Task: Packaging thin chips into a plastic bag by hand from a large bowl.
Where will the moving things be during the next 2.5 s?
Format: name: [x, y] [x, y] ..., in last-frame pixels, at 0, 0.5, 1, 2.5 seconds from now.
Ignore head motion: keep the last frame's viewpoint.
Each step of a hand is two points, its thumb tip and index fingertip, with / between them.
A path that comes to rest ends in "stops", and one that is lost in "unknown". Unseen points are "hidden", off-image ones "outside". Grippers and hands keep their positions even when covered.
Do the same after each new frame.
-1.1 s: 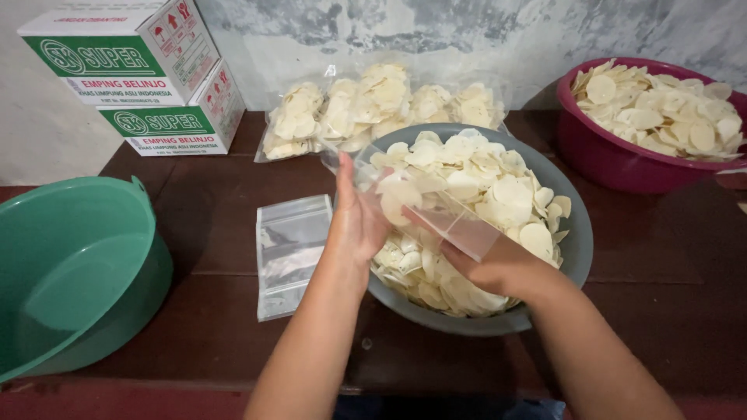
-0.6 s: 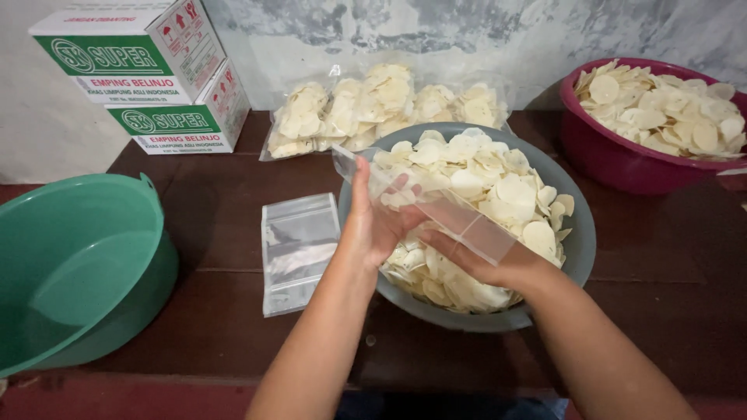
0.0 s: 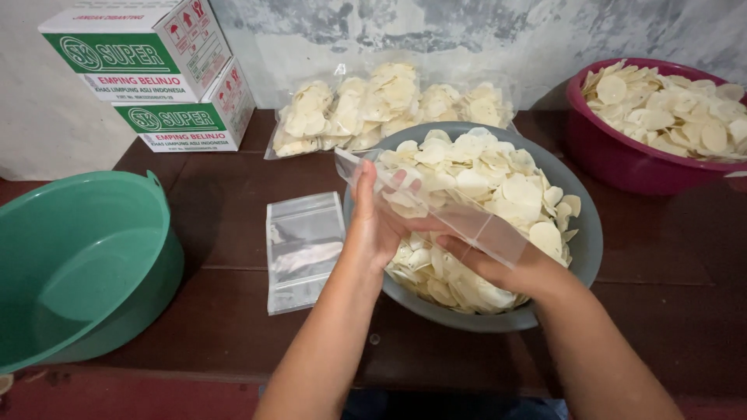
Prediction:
left hand: [363, 166]/[357, 169] [357, 162]/[399, 166] [362, 162]/[403, 167] [370, 173]/[384, 165]
right hand: [444, 245]/[421, 229] [442, 245]/[425, 223] [426, 246]/[414, 227] [453, 253]/[408, 224]

